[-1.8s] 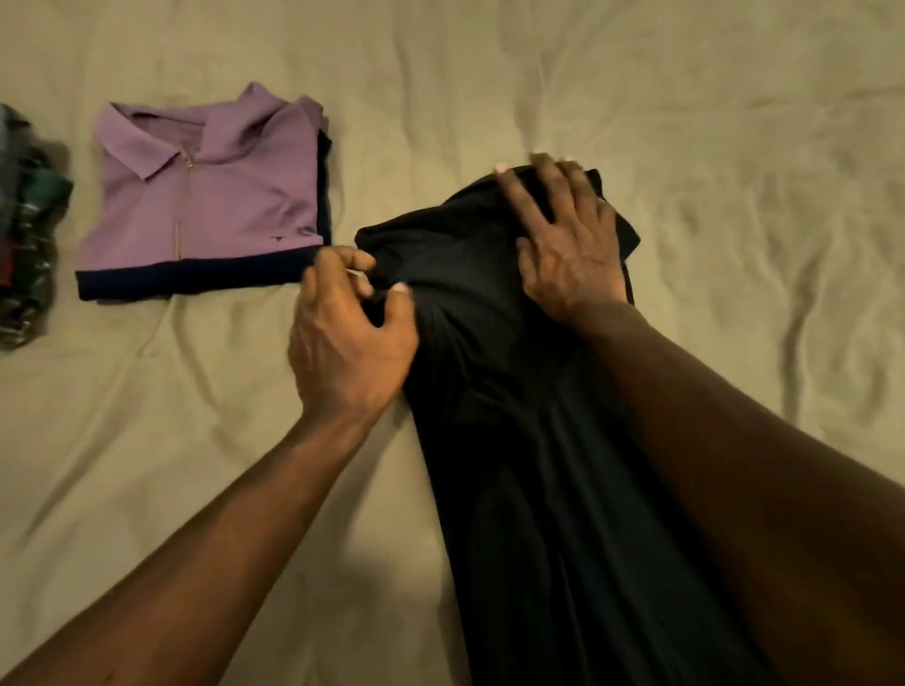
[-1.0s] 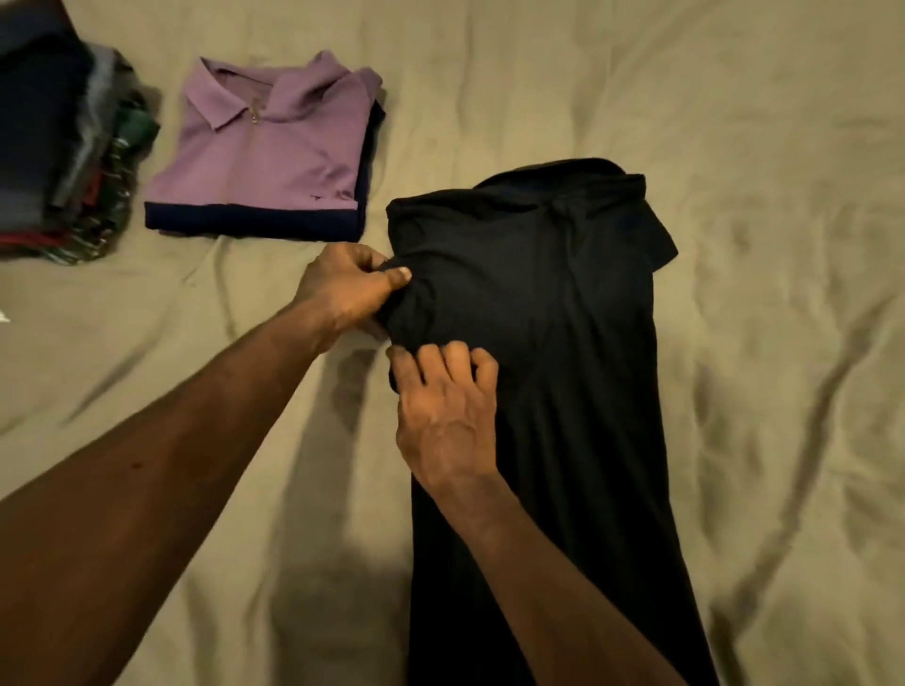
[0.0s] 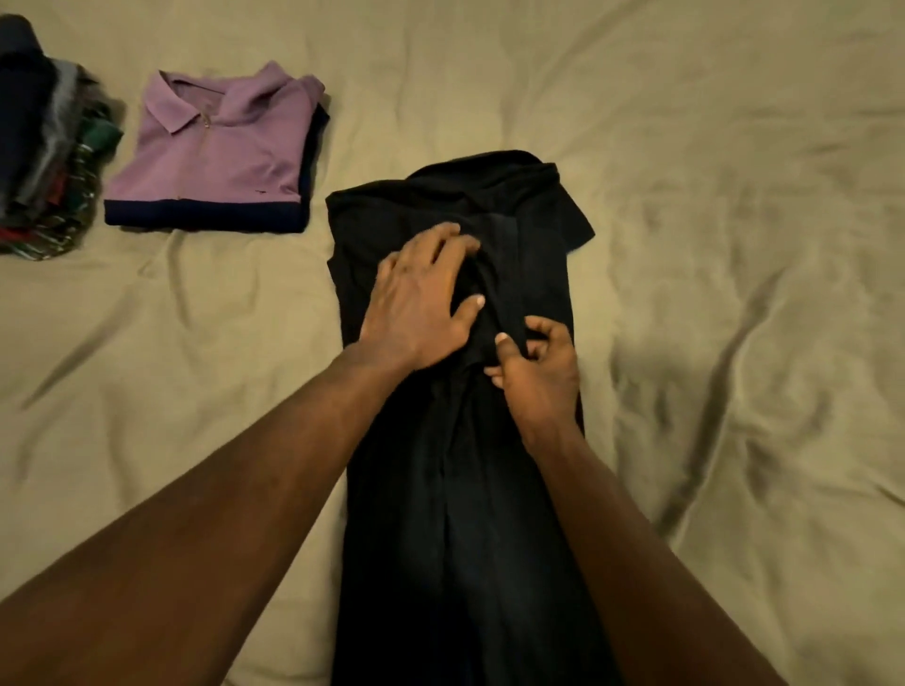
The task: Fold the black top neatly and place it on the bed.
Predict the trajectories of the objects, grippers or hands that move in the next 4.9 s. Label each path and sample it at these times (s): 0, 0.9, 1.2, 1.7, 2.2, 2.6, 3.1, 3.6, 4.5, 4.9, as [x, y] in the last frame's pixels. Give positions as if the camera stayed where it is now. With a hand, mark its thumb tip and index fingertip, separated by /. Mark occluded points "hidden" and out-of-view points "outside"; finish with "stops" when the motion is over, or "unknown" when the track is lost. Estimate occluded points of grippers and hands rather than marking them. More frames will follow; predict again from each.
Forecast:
black zip-collar top: [464, 424] [458, 524] [447, 605] [454, 465] [459, 396] [443, 321] [456, 250] [400, 224] [490, 347] [493, 340]
left hand: [481, 302]/[471, 246] outside outside [313, 445]/[336, 463] [402, 527]/[370, 528] [298, 352]/[284, 332] [413, 215]/[372, 195] [482, 201]/[459, 212] [390, 332]/[330, 296] [431, 292]/[428, 291]
right hand: [503, 333]/[524, 321] outside outside [605, 440]/[573, 468] [557, 535]/[575, 530] [594, 334]/[621, 307] [503, 238]/[569, 243] [486, 254]/[456, 237] [581, 311]/[631, 269] [572, 267]/[579, 283]

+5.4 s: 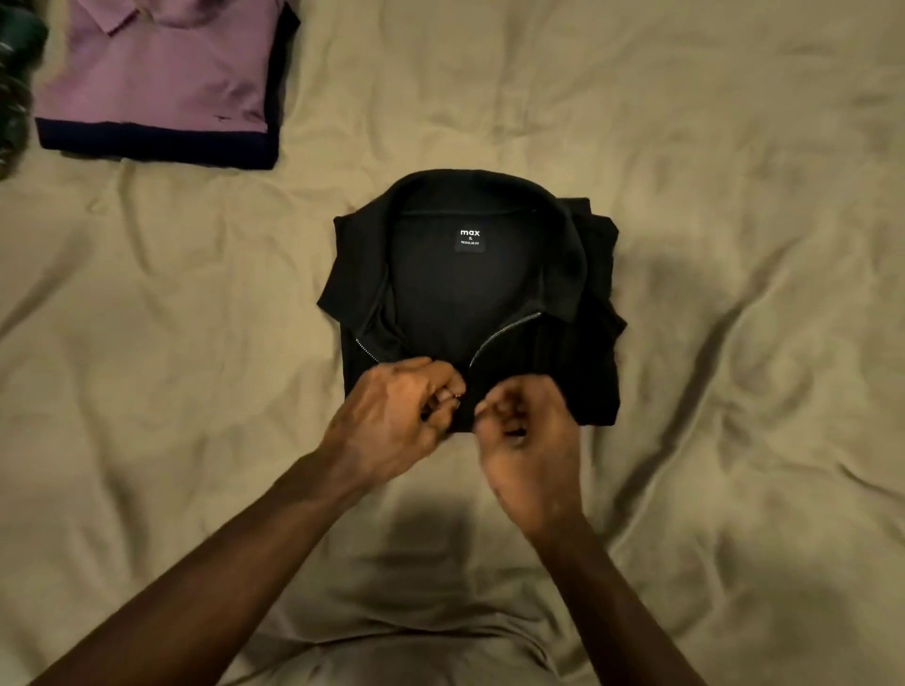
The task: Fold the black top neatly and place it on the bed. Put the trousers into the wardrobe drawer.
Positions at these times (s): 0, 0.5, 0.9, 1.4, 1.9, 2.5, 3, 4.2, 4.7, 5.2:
black zip-collar top: [474, 304] [481, 313] [463, 313] [470, 308] [476, 306] outside [100, 45] hidden hidden hidden
left hand: [445, 408]/[458, 395] [428, 278]/[444, 265] [361, 230]/[348, 225] [362, 278]/[350, 280] [393, 303]/[367, 307] outside [84, 91]/[36, 58] unknown
right hand: [483, 403]/[493, 403] [452, 397]/[465, 404] [526, 269]/[518, 307] [591, 260]/[613, 263] [538, 279]/[580, 274] outside [208, 97]/[277, 77] unknown

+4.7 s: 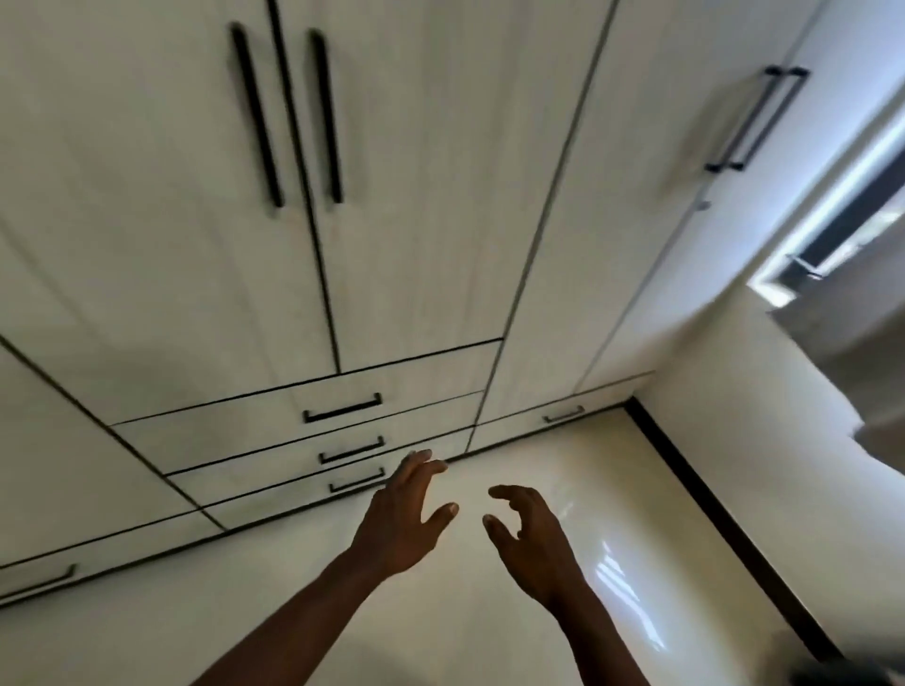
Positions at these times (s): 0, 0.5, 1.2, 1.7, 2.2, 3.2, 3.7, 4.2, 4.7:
white wardrobe drawer: [332, 403] [332, 403] [338, 404] [340, 450] [355, 518] [407, 596] [407, 596] hidden hidden
left hand: [455, 504]/[447, 463] [367, 429]/[338, 401] [376, 455]/[346, 429] [356, 543]/[336, 499] [382, 657]/[358, 612] [580, 669]/[565, 603] outside/[833, 677] outside outside
right hand: [485, 516]/[489, 489] [378, 394]/[382, 339] [380, 404]/[377, 352] [389, 508]/[397, 479] [414, 624]/[424, 575] [614, 678]/[629, 618] outside outside outside

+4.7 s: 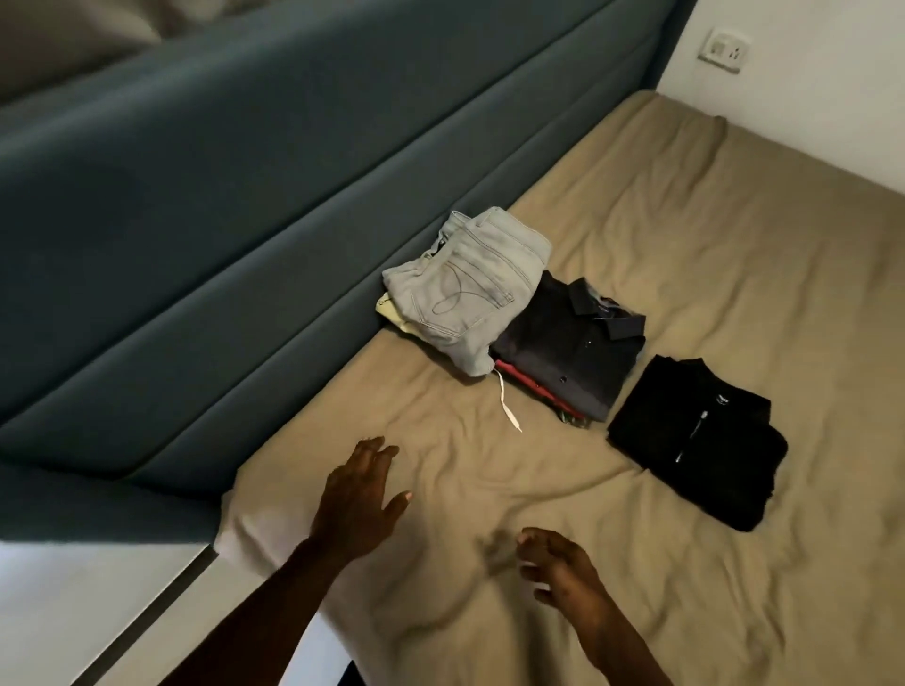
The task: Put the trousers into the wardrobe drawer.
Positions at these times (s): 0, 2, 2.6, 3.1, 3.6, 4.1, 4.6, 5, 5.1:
grey jeans: [470, 283] [409, 402] [403, 404] [276, 524] hidden hidden hidden hidden hidden
beige trousers: [392, 311] hidden [466, 458] [314, 324] hidden hidden hidden hidden hidden
blue trousers: hidden hidden [479, 377] [369, 349] hidden hidden hidden hidden hidden
pale lavender-grey trousers: hidden hidden [484, 372] [413, 335] hidden hidden hidden hidden hidden
left hand: [410, 490]/[395, 452] [331, 361]/[370, 377] [372, 386]/[386, 378] [187, 503]/[222, 460] unknown
right hand: [517, 548]/[515, 543] [446, 409]/[471, 389] [431, 394]/[446, 390] [304, 498]/[359, 398] unknown

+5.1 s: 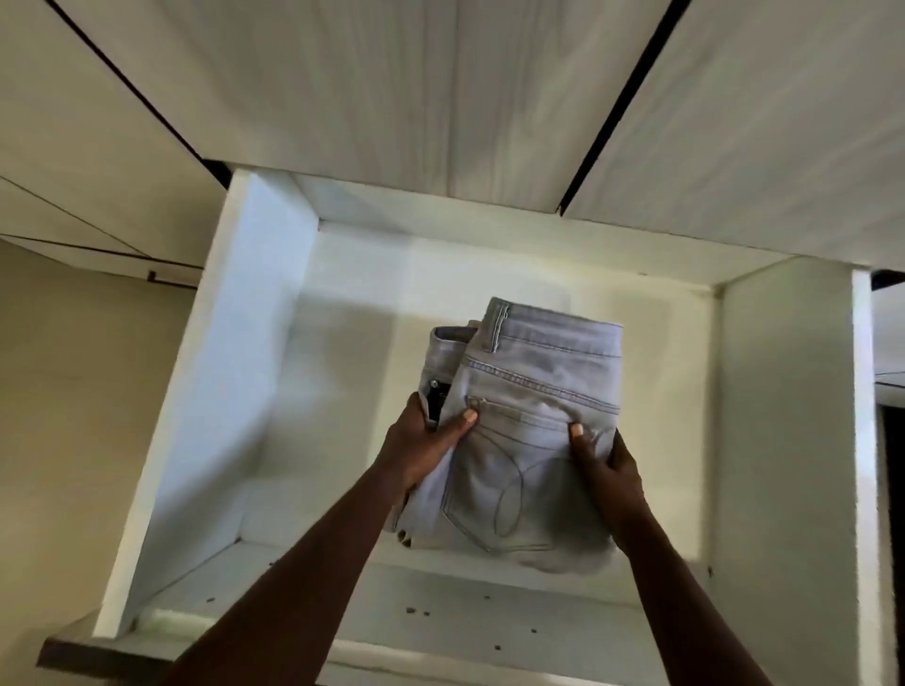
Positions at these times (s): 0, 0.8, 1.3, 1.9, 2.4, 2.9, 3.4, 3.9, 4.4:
grey jeans: [516, 436] [521, 434] [476, 437] [461, 447] [465, 442] [332, 308] [355, 303] [362, 306] [362, 306]
beige trousers: hidden hidden [546, 333] [546, 333] [546, 333] [546, 333] [546, 333] [509, 419] [593, 442]
left hand: [478, 414]/[453, 398] [461, 382]/[449, 369] [432, 429]/[425, 408] [424, 417]/[418, 397] [413, 446]/[404, 411] [280, 289]/[212, 210] [407, 343]/[373, 270] [463, 439]/[423, 415] [538, 499]/[512, 445]
right hand: [574, 426]/[576, 416] [581, 434]/[613, 407] [485, 504]/[510, 429] [473, 466]/[533, 421] [503, 442]/[561, 430] [401, 295]/[420, 283] [406, 298]/[416, 290] [527, 457]/[595, 432] [565, 454]/[593, 423]

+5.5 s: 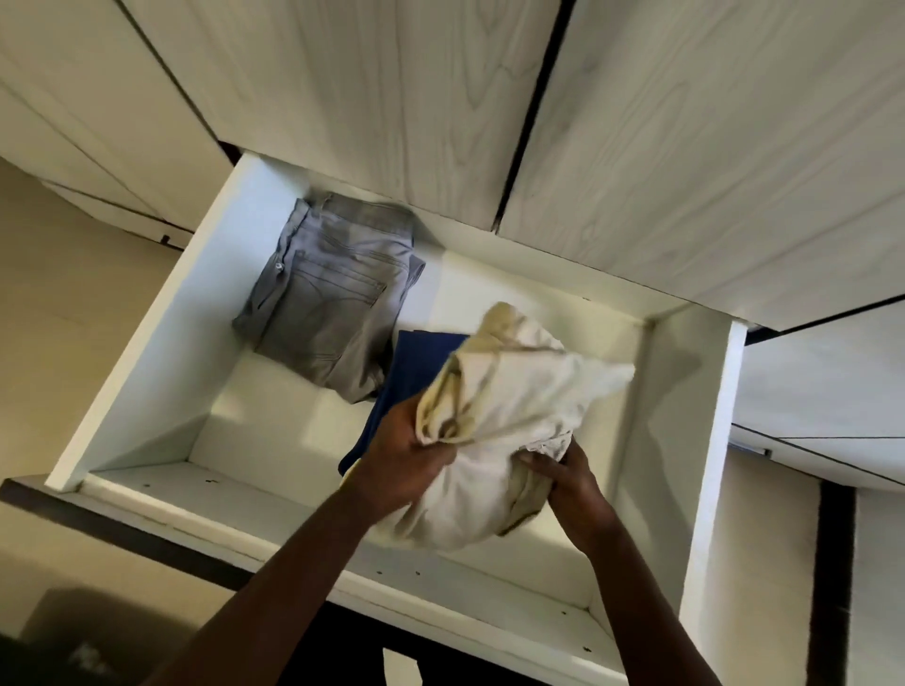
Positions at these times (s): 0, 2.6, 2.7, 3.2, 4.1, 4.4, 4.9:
beige trousers: [495, 424] [598, 380] stops
blue trousers: [407, 379] [321, 365] [324, 365] [335, 366] [429, 480] [428, 483] [270, 396]
pale lavender-grey trousers: hidden [468, 451] [474, 406] [471, 326] stops
left hand: [446, 445]/[457, 407] [297, 421]/[273, 379] unknown
right hand: [516, 463]/[522, 429] [445, 391]/[467, 360] [450, 367]/[464, 341] [465, 291]/[474, 288] [457, 507]/[469, 494] [467, 513]/[478, 496] [367, 433]/[364, 434]

